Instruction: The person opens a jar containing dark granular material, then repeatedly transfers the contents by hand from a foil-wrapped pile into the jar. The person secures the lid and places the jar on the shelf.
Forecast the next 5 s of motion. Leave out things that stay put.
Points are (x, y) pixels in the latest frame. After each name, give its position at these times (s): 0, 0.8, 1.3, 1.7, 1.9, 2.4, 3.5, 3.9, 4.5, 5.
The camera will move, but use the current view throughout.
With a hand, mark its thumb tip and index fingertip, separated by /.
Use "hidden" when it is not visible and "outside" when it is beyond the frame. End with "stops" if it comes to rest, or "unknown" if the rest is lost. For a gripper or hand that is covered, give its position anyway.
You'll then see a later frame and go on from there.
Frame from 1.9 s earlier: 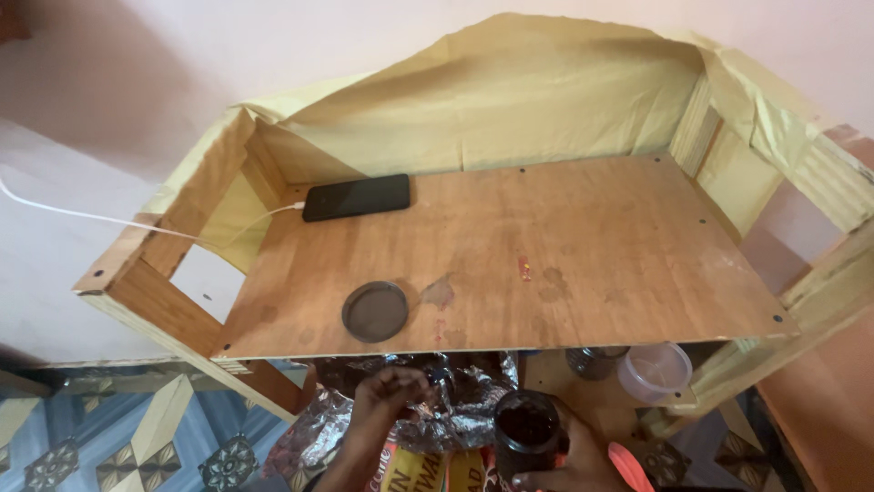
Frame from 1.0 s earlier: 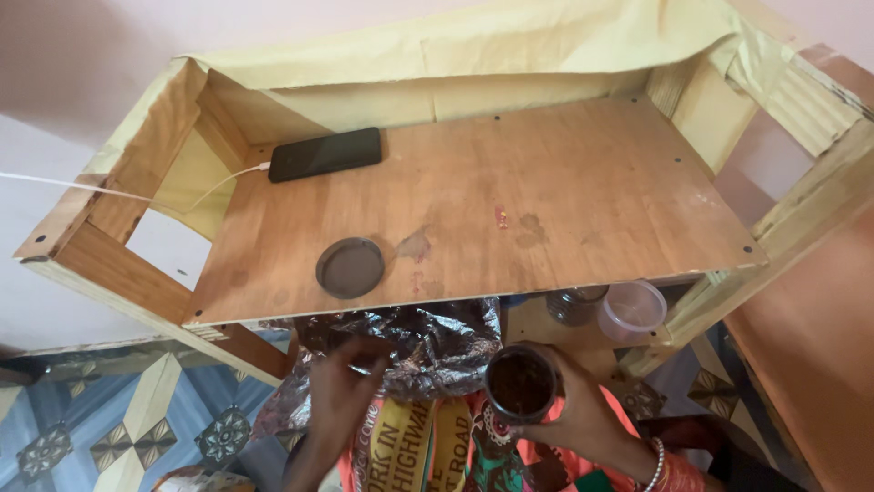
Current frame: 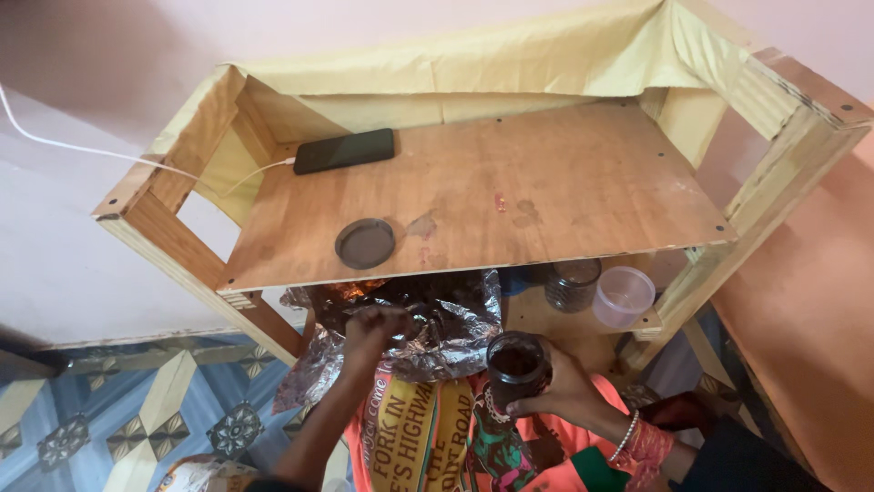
textured jar filled with dark granules: (518, 370) (515, 388) (532, 390) (515, 343) (545, 353) (535, 325) (531, 334) (527, 349) (562, 357) (533, 336)
round dark jar lid: (365, 243) (365, 243) (360, 233) (481, 291) (488, 311) (483, 308) (460, 320) (463, 325) (477, 361) (448, 342)
left hand: (399, 321)/(403, 316) (428, 331)/(420, 317) (388, 241)/(358, 185) (468, 324)/(438, 267) (510, 371)/(450, 293) (509, 338)/(461, 252) (486, 357)/(481, 269) (478, 336)/(478, 269) (510, 400)/(511, 335) (472, 354)/(480, 301)
right hand: (510, 411)/(510, 342) (508, 419)/(510, 347) (526, 438)/(527, 336) (498, 392)/(496, 280) (506, 383)/(509, 271) (494, 365)/(516, 271) (486, 364)/(523, 281) (491, 361)/(518, 292) (536, 416)/(534, 301) (516, 395)/(517, 290)

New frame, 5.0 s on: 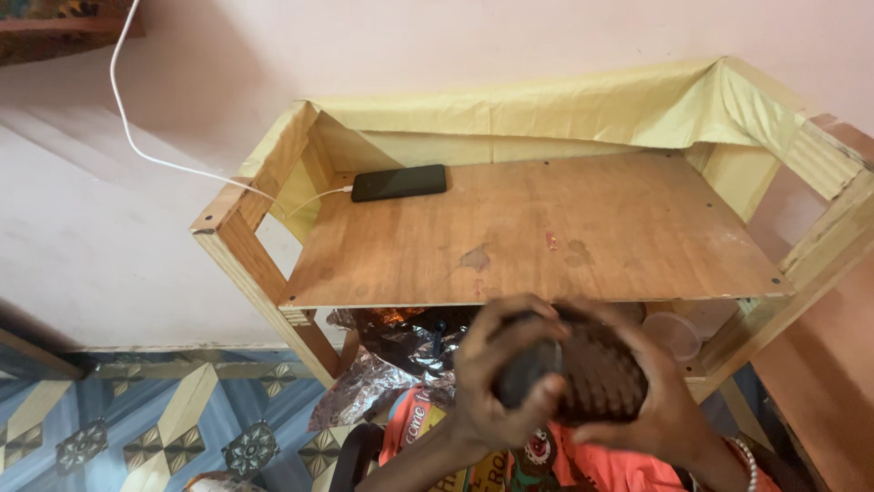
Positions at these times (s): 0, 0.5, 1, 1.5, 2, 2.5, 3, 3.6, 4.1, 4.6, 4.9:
textured jar filled with dark granules: (597, 369) (604, 398) (593, 386) (567, 373) (577, 388) (624, 418) (572, 381) (572, 387) (588, 372) (598, 369) (596, 369)
round dark jar lid: (527, 366) (520, 371) (516, 363) (512, 342) (512, 350) (557, 432) (510, 346) (515, 349) (501, 330) (527, 352) (522, 351)
left hand: (558, 378)/(560, 329) (544, 392)/(555, 340) (531, 377)/(565, 355) (523, 328)/(553, 308) (547, 346)/(564, 319) (604, 451)/(610, 387) (545, 352)/(518, 319) (564, 371)/(522, 332) (539, 358)/(510, 282) (547, 407)/(532, 295) (546, 404)/(521, 299)
right hand: (581, 426)/(579, 322) (566, 430)/(582, 324) (589, 439)/(578, 323) (547, 410)/(567, 323) (551, 405)/(581, 339) (645, 446)/(575, 349) (548, 432)/(558, 322) (552, 412)/(564, 354) (554, 420)/(587, 320) (564, 411)/(597, 327) (564, 398)/(591, 343)

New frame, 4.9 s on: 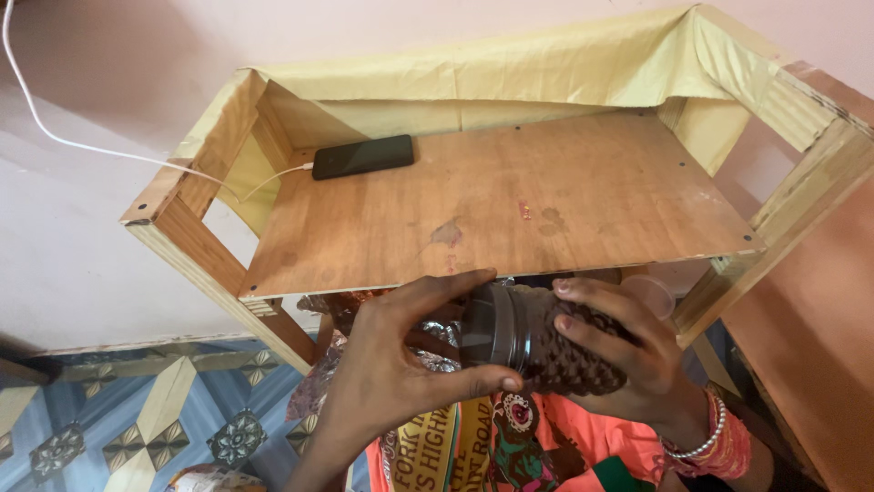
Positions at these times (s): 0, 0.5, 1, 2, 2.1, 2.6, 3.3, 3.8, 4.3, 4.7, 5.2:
textured jar filled with dark granules: (567, 344) (569, 345) (572, 357) (601, 415) (587, 416) (644, 321) (709, 214) (733, 196) (703, 218) (695, 215) (705, 212)
round dark jar lid: (489, 332) (493, 334) (496, 353) (536, 436) (539, 454) (633, 316) (728, 176) (794, 166) (723, 177) (716, 177) (723, 175)
left hand: (514, 388)/(486, 277) (514, 396)/(488, 279) (504, 420)/(508, 296) (593, 448)/(617, 446) (583, 432)/(609, 420) (580, 461)/(615, 435) (513, 338)/(475, 239) (494, 326)/(456, 235) (486, 313)/(460, 243) (481, 314)/(461, 256) (482, 313)/(465, 266)
right hand: (536, 375)/(561, 319) (552, 368)/(560, 335) (550, 412)/(546, 301) (581, 471)/(534, 365) (559, 444)/(536, 364) (570, 486)/(522, 398) (663, 245)/(774, 147) (692, 232)/(794, 157) (671, 246)/(750, 163) (665, 248)/(736, 168) (677, 238)/(747, 167)

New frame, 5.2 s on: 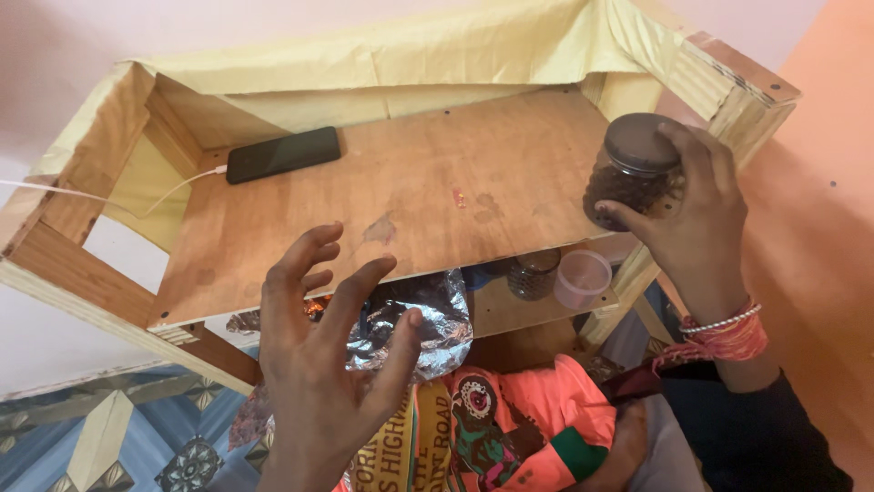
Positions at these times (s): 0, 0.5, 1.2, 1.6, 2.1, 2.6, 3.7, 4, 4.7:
textured jar filled with dark granules: (630, 180) (642, 173) (644, 167) (634, 168) (617, 174) stops
round dark jar lid: (643, 142) (658, 134) (663, 136) (653, 128) (635, 135) stops
clear textured jar without lid: (533, 273) (533, 273) (533, 273) (533, 273) (533, 273) (519, 278) (491, 336) (500, 319) (486, 326)
left hand: (410, 313)/(386, 265) (395, 307)/(358, 249) (393, 305)/(363, 252) (395, 306)/(366, 254) (389, 302)/(361, 254) (380, 303)/(359, 265) (371, 331)/(352, 324) (348, 309)/(333, 299) (336, 308)/(321, 293)
right hand: (607, 208)/(664, 132) (628, 207)/(666, 139) (578, 222)/(599, 202) (616, 195)/(668, 126) (550, 271)/(563, 247) (526, 283)/(533, 273) (522, 356)/(514, 338) (540, 350)/(536, 337) (508, 363)/(512, 349)

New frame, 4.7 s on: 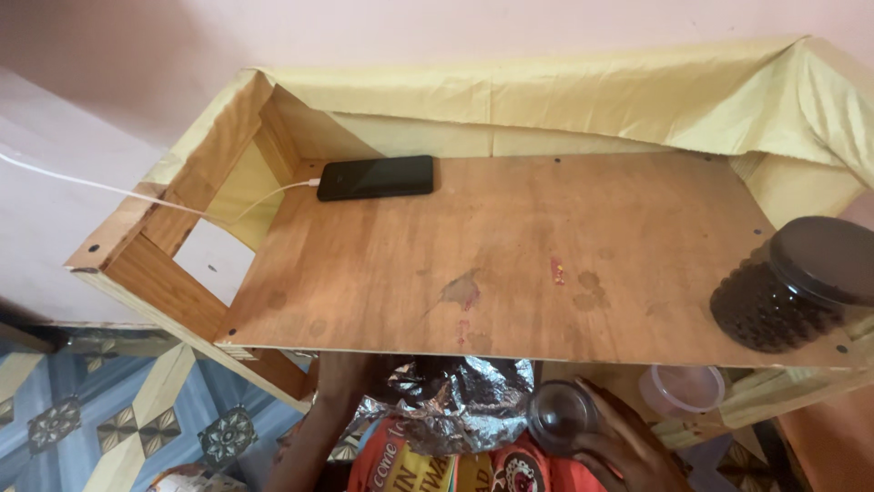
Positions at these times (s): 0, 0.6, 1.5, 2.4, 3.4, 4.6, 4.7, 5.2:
clear textured jar without lid: (561, 415) (559, 413) (518, 391) (519, 393) (506, 380) (487, 380) stops
left hand: (395, 339)/(383, 319) (406, 349)/(406, 336) (406, 330)/(411, 332) (479, 410)/(501, 390) (471, 378)/(479, 366) (458, 371)/(463, 362) (464, 374)/(467, 367) (464, 376)/(469, 369)
right hand: (577, 461)/(586, 445) (573, 448)/(577, 432) (522, 438)/(525, 379) (528, 438)/(540, 363) (537, 413)/(560, 351) outside outside outside

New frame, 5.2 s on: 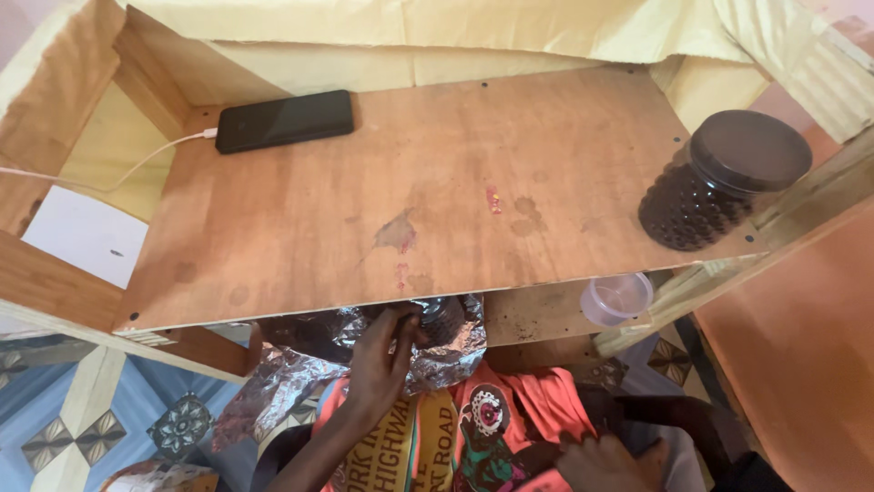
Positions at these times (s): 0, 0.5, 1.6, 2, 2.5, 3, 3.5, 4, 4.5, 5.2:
clear textured jar without lid: (438, 321) (434, 319) (478, 356) (487, 383) (450, 321) (470, 314) (468, 312) (473, 313) (453, 334) (460, 430)
left hand: (413, 322)/(416, 314) (409, 319)/(412, 308) (450, 369)/(457, 354) (460, 397)/(472, 387) (334, 340)/(325, 326) (376, 308)/(371, 291) (343, 305)/(345, 292) (357, 284)/(364, 278) (357, 309)/(364, 304) (388, 440)/(404, 420)
right hand: (578, 486)/(561, 439) (580, 483)/(561, 429) (496, 411)/(504, 317) (484, 427)/(486, 344) (447, 351)/(458, 277) (454, 336)/(484, 285) (454, 336)/(483, 283) (461, 337)/(488, 279) (440, 373)/(465, 302) outside/(440, 321)

